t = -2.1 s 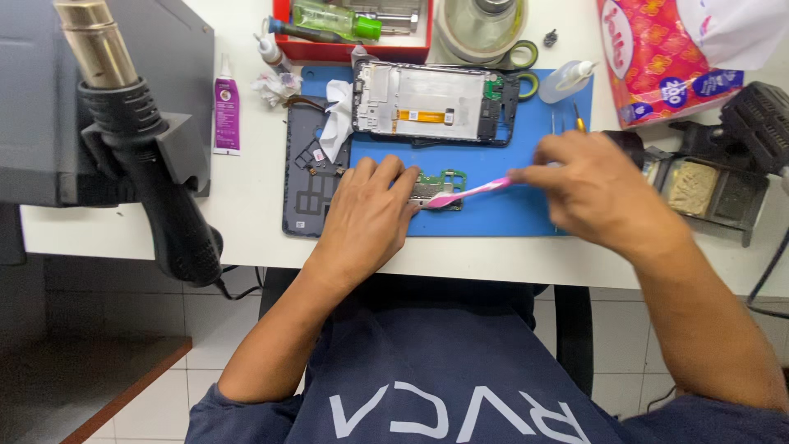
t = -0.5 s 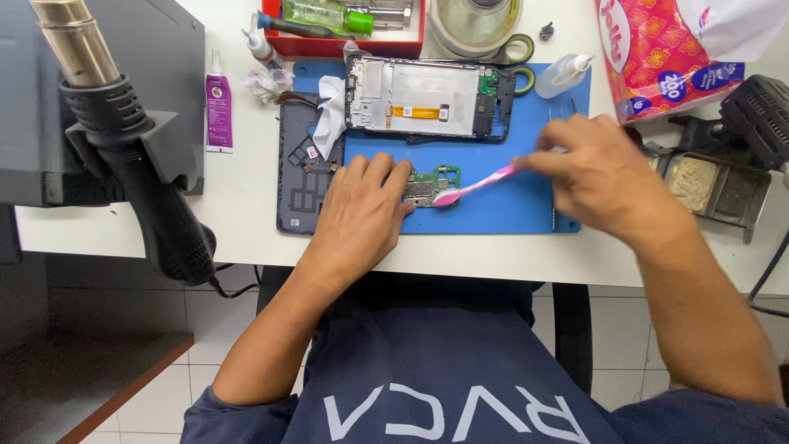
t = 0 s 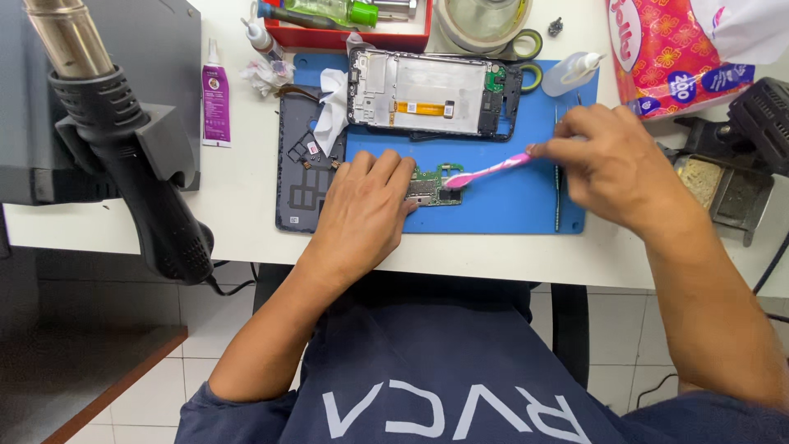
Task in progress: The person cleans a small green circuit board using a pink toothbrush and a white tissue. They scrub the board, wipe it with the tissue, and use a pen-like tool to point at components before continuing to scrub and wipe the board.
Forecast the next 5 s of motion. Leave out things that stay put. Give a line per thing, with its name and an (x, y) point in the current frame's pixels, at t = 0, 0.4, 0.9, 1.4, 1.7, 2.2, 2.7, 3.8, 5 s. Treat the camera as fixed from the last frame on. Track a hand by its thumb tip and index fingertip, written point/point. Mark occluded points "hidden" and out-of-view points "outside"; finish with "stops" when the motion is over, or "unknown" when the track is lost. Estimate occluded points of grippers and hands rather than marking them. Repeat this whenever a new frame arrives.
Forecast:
pink and white toothbrush: (514, 162) (506, 159) (489, 158) (490, 171) (491, 176) (497, 165) (479, 184) (510, 173) (491, 162)
translucent plastic squeeze bottle: (570, 74) (570, 74) (564, 71) (567, 35) stops
right hand: (562, 173)/(523, 167) (562, 170)/(519, 160) (556, 149)/(510, 147) (548, 167)/(503, 161) (555, 164)/(515, 156) (555, 161)/(511, 158) (548, 161)/(504, 156) (565, 161)/(519, 157) (552, 159)/(512, 157)

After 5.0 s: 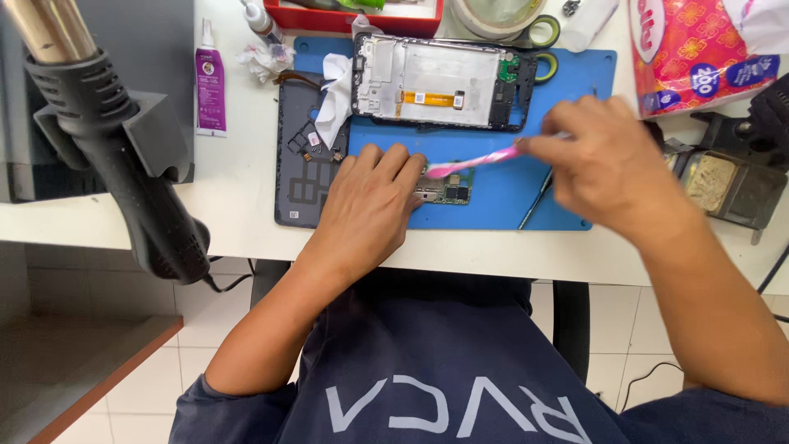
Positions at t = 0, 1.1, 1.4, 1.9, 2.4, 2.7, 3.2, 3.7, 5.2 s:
pink and white toothbrush: (501, 155) (472, 180) (466, 174) (468, 175) (480, 186) (478, 182) (520, 173) (512, 169) (482, 83)
small green circuit board: (443, 186) (442, 183) (441, 182) (441, 180) (444, 185) (446, 180) (443, 181) (445, 181) (478, 231)
white tissue: (334, 99) (334, 99) (334, 99) (334, 99) (334, 99) (334, 99) hidden hidden (336, 58)
left hand: (416, 199)/(414, 176) (409, 199)/(419, 167) (409, 202)/(418, 167) (410, 208)/(421, 158) (396, 198)/(419, 159) (392, 200)/(420, 159) (387, 202)/(420, 161) (421, 198)/(421, 159) (301, 93)/(305, 97)
right hand: (564, 154)/(522, 151) (538, 173)/(498, 173) (540, 168)/(493, 163) (543, 169)/(499, 164) (549, 175)/(506, 174) (544, 181)/(500, 175) (586, 169)/(537, 166) (585, 155)/(536, 154) (461, 119)/(484, 59)

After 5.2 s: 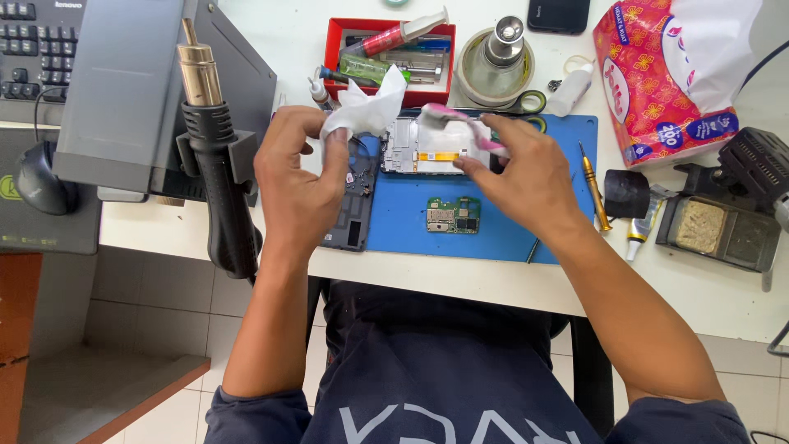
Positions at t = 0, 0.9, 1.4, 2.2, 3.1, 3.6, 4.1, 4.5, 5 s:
pink and white toothbrush: (478, 136) (578, 148) (547, 142) (472, 150) (511, 231) (514, 218) (521, 208) (508, 214) (523, 207)
white tissue: (365, 109) (460, 177) (446, 216) (445, 240) (444, 226) (446, 223) (454, 213) (450, 212) (432, 191)
left hand: (341, 131)/(343, 135) (443, 193)/(432, 196) (445, 208)/(439, 192) (449, 231)/(452, 183) (432, 235)/(430, 210) (428, 236)/(430, 217) (436, 225)/(431, 208) (433, 238)/(439, 214) (413, 221)/(419, 192)
right hand: (462, 162)/(479, 119) (486, 190)/(502, 190) (467, 188)/(480, 187) (463, 216)/(461, 178) (548, 239)/(529, 235) (559, 225)/(532, 230) (557, 224)/(534, 211) (558, 227)/(524, 219) (566, 225)/(531, 214)

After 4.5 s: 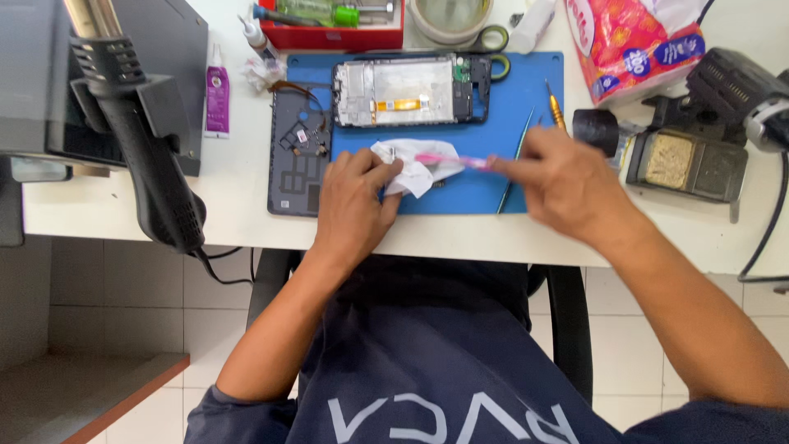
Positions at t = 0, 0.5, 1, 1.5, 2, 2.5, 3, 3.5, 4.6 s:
pink and white toothbrush: (478, 163) (493, 153) (503, 168) (489, 159) (462, 175) (460, 180) (496, 169) (460, 166) (482, 125)
small green circuit board: (416, 174) (416, 174) (416, 174) (416, 174) (416, 174) (416, 174) (416, 174) (416, 174) (454, 137)
white tissue: (417, 165) (395, 142) (420, 171) (392, 155) (402, 177) (401, 177) (403, 178) (400, 166) (394, 177)
left hand: (402, 196)/(406, 169) (378, 177)/(382, 144) (394, 193)/(397, 172) (366, 176)/(372, 151) (365, 193)/(385, 169) (360, 189)/(386, 166) (358, 191)/(385, 165) (369, 192)/(380, 167) (359, 197)/(369, 169)
right hand: (530, 173)/(495, 166) (537, 168)/(501, 159) (550, 181)/(507, 172) (533, 176)/(503, 160) (507, 169)/(469, 171) (517, 176)/(476, 180) (533, 165)/(503, 166) (508, 168)/(474, 159) (467, 171)/(490, 136)

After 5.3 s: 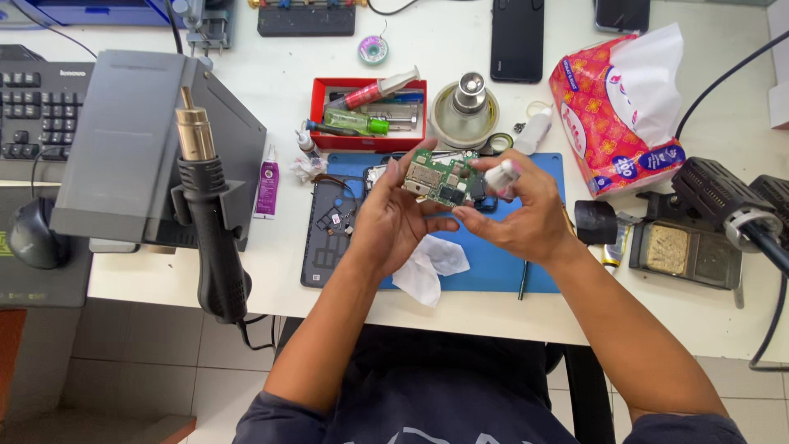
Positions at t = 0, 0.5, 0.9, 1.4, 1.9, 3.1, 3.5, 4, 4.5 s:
pink and white toothbrush: (502, 178) (510, 211) (514, 200) (507, 206) (511, 209) (532, 214) (532, 214) (528, 211) (523, 215)
left hand: (395, 166)/(435, 146) (407, 183)/(439, 160) (408, 182)/(440, 162) (405, 184)/(440, 168) (406, 183)/(443, 167) (416, 186)/(443, 159) (418, 187)/(440, 158) (422, 190)/(440, 165) (419, 194)/(437, 161)
right hand: (456, 211)/(474, 163) (459, 216)/(472, 172) (458, 218)/(470, 172) (454, 220)/(468, 175) (458, 219)/(470, 174) (463, 234)/(486, 199) (466, 231)/(487, 198) (470, 224)/(484, 199) (461, 232)/(479, 198)

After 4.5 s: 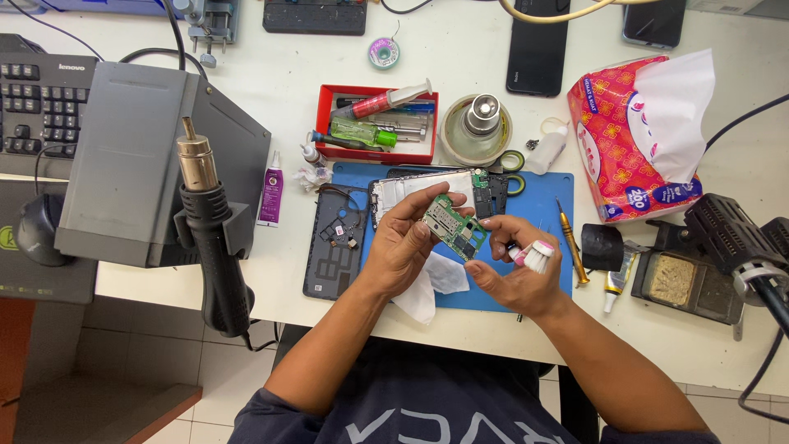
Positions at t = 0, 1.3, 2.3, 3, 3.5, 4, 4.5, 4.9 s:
pink and white toothbrush: (529, 257) (507, 240) (463, 262) (477, 265) stops
small green circuit board: (454, 227) (454, 224) (406, 214) (419, 223) (447, 212) (454, 223) stops
green metal tweezers: (520, 317) (520, 317) hidden (549, 275) (561, 244) (534, 219) (526, 222) (524, 221)
left hand: (425, 226)/(445, 186) (452, 239)/(444, 183) (379, 212)/(398, 166) (393, 204)/(430, 174) (422, 181)/(464, 167) (436, 191)/(477, 188) (435, 187)/(473, 182) (436, 187)/(474, 182)
right hand: (465, 262)/(486, 225) (467, 253)/(473, 219) (505, 262)/(500, 247) (560, 246)/(545, 234) (502, 222)/(480, 203) (490, 207)/(485, 196) (476, 207)/(475, 203) (474, 209)/(473, 203)

